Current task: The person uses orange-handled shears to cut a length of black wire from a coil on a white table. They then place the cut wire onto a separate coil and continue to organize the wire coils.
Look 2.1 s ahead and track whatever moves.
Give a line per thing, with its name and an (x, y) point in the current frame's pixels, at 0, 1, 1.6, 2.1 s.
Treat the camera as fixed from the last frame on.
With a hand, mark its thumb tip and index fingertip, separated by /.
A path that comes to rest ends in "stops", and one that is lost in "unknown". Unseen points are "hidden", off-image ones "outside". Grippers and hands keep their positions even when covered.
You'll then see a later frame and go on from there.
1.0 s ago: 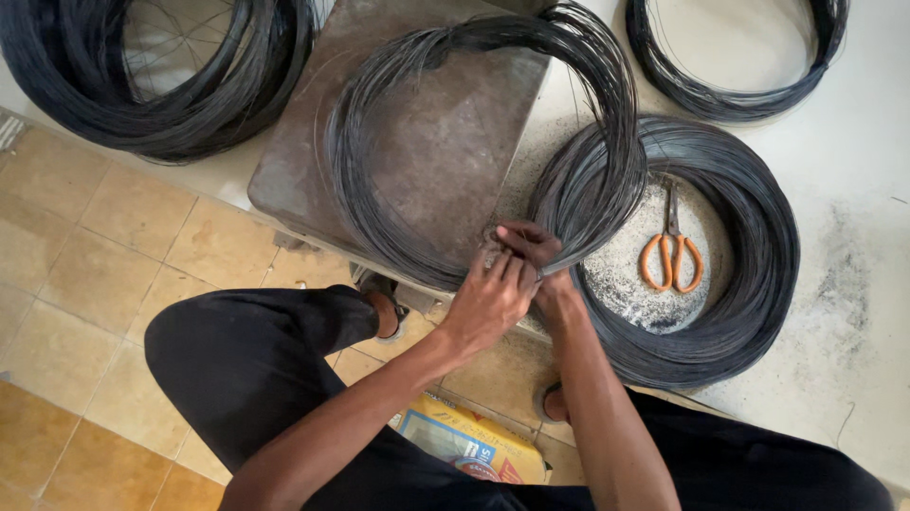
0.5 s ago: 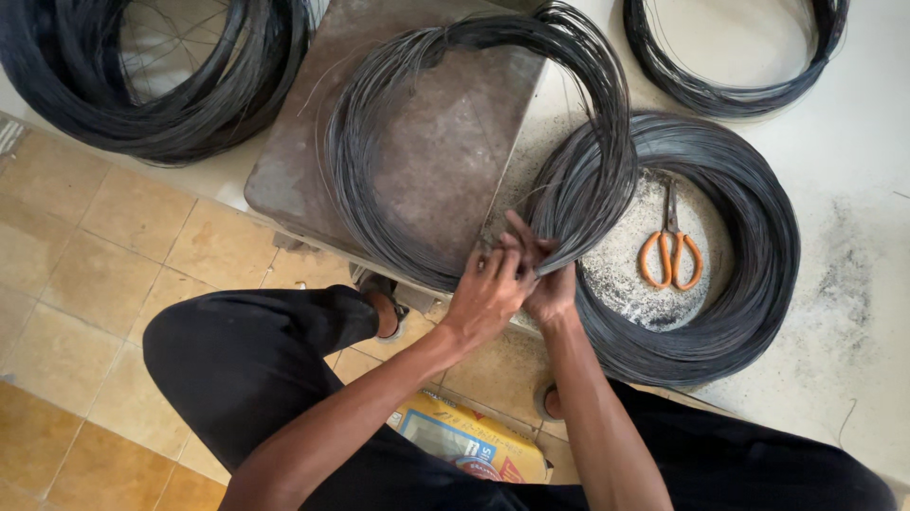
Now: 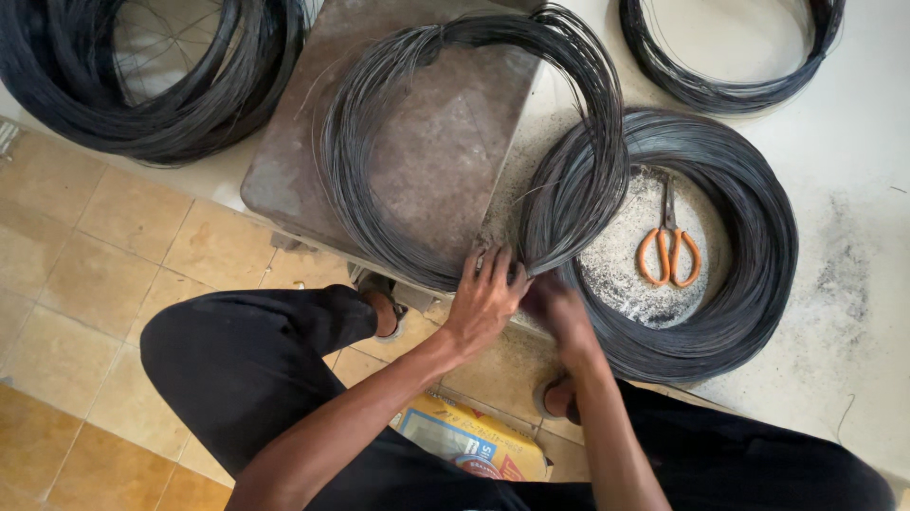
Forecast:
left hand: (529, 283)/(518, 270) (531, 281)/(516, 245) (521, 279)/(511, 266) (532, 276)/(518, 260)
right hand: (531, 297)/(524, 281) (526, 277)/(521, 274) (487, 273)/(489, 271) (593, 297)/(575, 300)

